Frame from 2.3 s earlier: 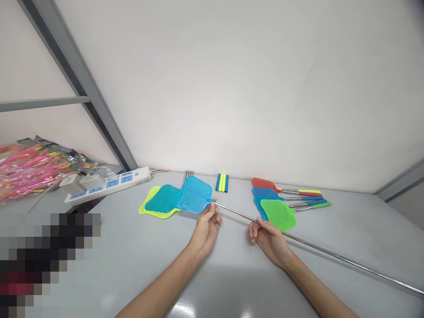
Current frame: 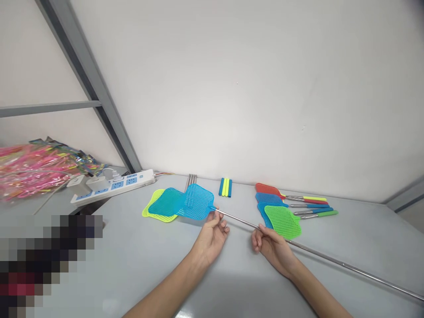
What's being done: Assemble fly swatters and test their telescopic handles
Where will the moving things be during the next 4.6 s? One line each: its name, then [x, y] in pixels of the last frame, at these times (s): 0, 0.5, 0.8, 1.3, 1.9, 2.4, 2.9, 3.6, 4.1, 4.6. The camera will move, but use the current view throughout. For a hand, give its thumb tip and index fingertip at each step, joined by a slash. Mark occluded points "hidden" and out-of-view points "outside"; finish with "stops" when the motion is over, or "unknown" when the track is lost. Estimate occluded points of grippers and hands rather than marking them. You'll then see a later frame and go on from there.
left hand: [221, 213]/[218, 210] [226, 217]/[223, 213] [227, 217]/[224, 213] [228, 217]/[230, 213] [221, 212]/[225, 210] [219, 209]/[218, 208] [219, 210]/[218, 209] [219, 210]/[223, 212] stops
right hand: [262, 225]/[263, 246] [262, 226]/[263, 246] [262, 225]/[265, 247] [262, 225]/[269, 249] [263, 225]/[270, 249] [264, 226]/[271, 249] [264, 225]/[272, 250] [267, 225]/[275, 250] [269, 226]/[275, 253] [270, 226]/[279, 254]

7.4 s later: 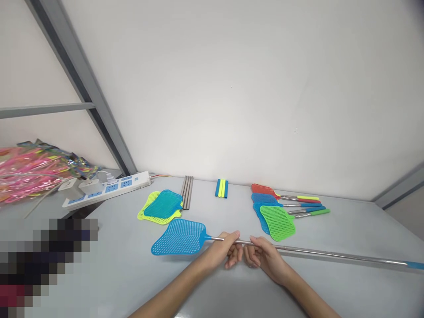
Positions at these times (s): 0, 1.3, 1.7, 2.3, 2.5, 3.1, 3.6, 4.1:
blue fly swatter with telescopic metal handle: [278, 247] [283, 243] [283, 241] [281, 240] [281, 240] [278, 240] stops
left hand: [240, 230]/[243, 262] [235, 225]/[241, 228] [236, 225]/[236, 227] [241, 232]/[240, 231] [242, 234]/[239, 234] [237, 226]/[237, 232] [240, 229]/[241, 234] [244, 239]/[245, 238]
right hand: [253, 236]/[260, 265] [257, 229]/[262, 254] [259, 227]/[263, 253] [259, 227]/[259, 253] [258, 227]/[259, 253] [256, 229]/[254, 247] stops

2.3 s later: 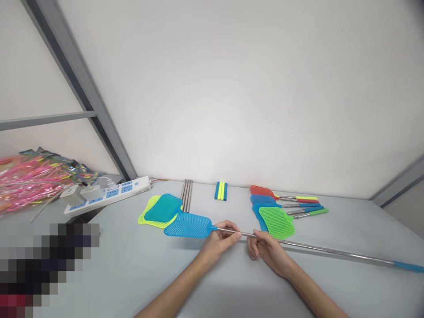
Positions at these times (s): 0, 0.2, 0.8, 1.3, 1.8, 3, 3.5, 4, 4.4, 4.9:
left hand: [240, 235]/[239, 234] [241, 236]/[238, 236] [236, 228]/[236, 235] [239, 231]/[240, 236] [243, 241]/[244, 240] [239, 239]/[234, 246] [234, 228]/[241, 231] [228, 222]/[235, 227] stops
right hand: [257, 229]/[258, 255] [257, 229]/[258, 255] [255, 231]/[253, 249] [254, 232]/[253, 249] [255, 232]/[253, 250] [253, 234]/[252, 253] [255, 231]/[253, 249] [255, 228]/[253, 247] stops

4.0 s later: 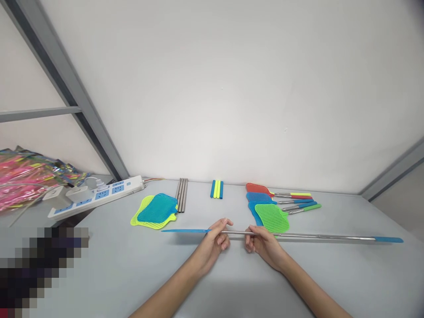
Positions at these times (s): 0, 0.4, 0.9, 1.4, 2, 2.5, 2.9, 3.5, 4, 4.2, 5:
blue fly swatter with telescopic metal handle: [273, 234] [277, 235] [276, 234] [277, 235] [276, 235] [280, 237] [279, 239] [275, 246] [273, 248] [273, 244] [279, 230]
left hand: [225, 221]/[232, 225] [224, 220]/[233, 224] [222, 219]/[232, 225] [221, 218]/[232, 226] [219, 218]/[232, 226] [218, 218]/[233, 227] [220, 219]/[234, 230] [227, 224]/[238, 237] [231, 227]/[238, 241] [231, 225]/[238, 239] [186, 198]/[189, 192]
right hand: [251, 226]/[249, 244] [252, 225]/[249, 243] [252, 224]/[249, 242] [253, 224]/[250, 241] [252, 225]/[248, 241] [250, 226]/[247, 244] [249, 228]/[246, 247] [242, 233]/[237, 256] [241, 233]/[235, 258] [245, 232]/[240, 253] [263, 217]/[263, 235]

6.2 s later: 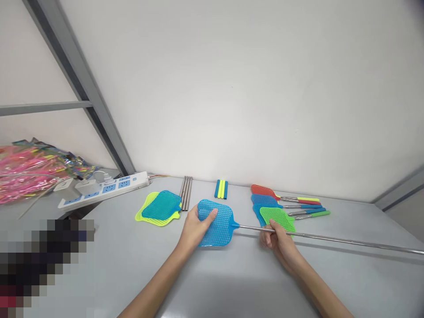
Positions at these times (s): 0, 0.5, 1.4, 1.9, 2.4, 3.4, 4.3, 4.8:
blue fly swatter with telescopic metal handle: [297, 234] [298, 235] [298, 232] [297, 233] [301, 236] [304, 234] [313, 234] [310, 230]
left hand: [216, 211]/[213, 210] [217, 213]/[208, 199] [218, 214]/[213, 204] [217, 212]/[213, 203] [220, 211]/[214, 202] [223, 217]/[216, 208] [228, 223]/[221, 214] [223, 216]/[218, 205]
right hand: [271, 221]/[269, 244] [269, 221]/[266, 244] [268, 218]/[265, 240] [266, 219]/[262, 238] [267, 219]/[261, 238] [270, 222]/[263, 244] [266, 222]/[266, 245] [273, 216]/[283, 231]

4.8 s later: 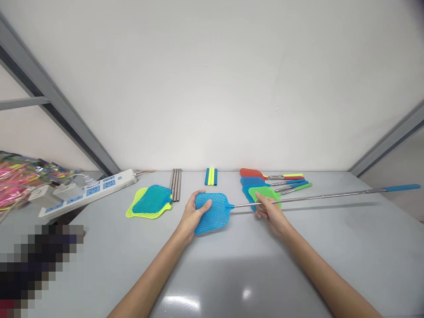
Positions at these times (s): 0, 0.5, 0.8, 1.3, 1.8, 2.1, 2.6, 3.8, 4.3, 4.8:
blue fly swatter with telescopic metal handle: [290, 201] [282, 192] [277, 198] [278, 205] [276, 206] [274, 208] [266, 203] [244, 215] [238, 221] [247, 221]
left hand: [210, 200]/[206, 192] [208, 199]/[202, 190] [208, 198]/[202, 191] [215, 206]/[207, 201] [212, 207]/[204, 202] [212, 207]/[203, 203] [198, 198]/[189, 190] [220, 220]/[215, 228] [220, 224]/[216, 232] [224, 227]/[220, 235]
right hand: [258, 194]/[268, 206] [288, 182]/[291, 195] [296, 186]/[301, 192] [300, 191]/[306, 202] [295, 191]/[300, 204] [290, 193]/[294, 206] [280, 194]/[285, 205] [264, 199]/[268, 213] [260, 204]/[262, 218] [258, 205]/[260, 222]

